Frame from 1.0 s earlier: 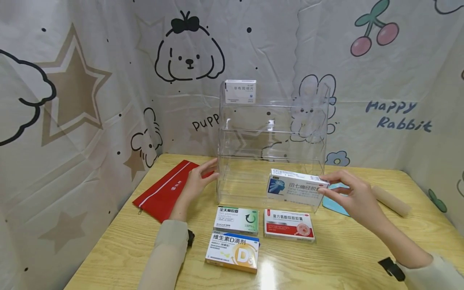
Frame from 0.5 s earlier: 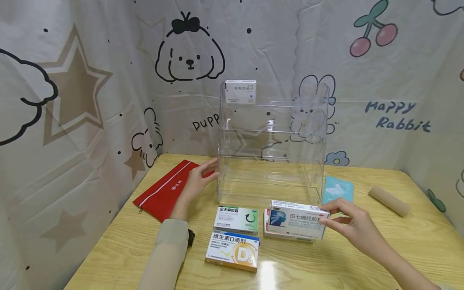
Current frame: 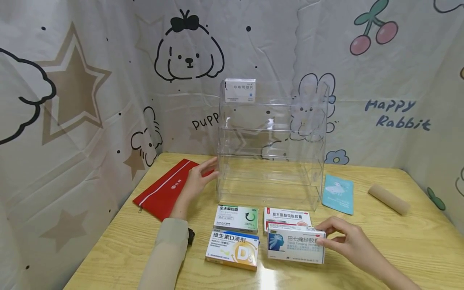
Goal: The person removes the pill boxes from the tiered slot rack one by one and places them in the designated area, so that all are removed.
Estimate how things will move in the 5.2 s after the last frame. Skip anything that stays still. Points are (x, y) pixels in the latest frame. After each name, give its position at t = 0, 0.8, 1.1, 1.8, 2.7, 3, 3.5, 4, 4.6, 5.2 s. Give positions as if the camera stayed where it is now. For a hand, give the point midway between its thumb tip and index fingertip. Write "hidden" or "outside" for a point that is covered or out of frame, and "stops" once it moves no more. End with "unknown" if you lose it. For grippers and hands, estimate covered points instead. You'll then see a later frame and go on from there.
white and blue pill box with head illustration: (296, 244) (294, 258) stops
right hand: (313, 233) (310, 244) (307, 245) (305, 246) (312, 210) (304, 179) (286, 129) (264, 100) (251, 85) (250, 88)

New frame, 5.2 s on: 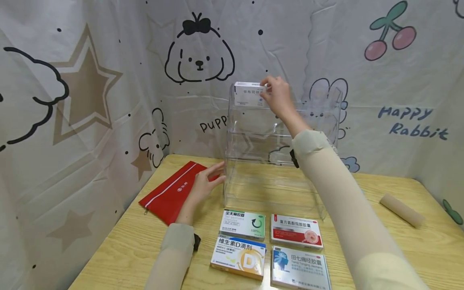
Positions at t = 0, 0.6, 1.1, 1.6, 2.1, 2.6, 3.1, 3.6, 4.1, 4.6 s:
small white pill box: (250, 94) (257, 91) (269, 81) (286, 90) (305, 132) (322, 175) (344, 214) (354, 243) (357, 251) (355, 248)
right hand: (260, 92) (268, 88) (282, 80) (301, 90) (320, 130) (339, 173) (357, 209) (365, 232) (366, 240) (363, 236)

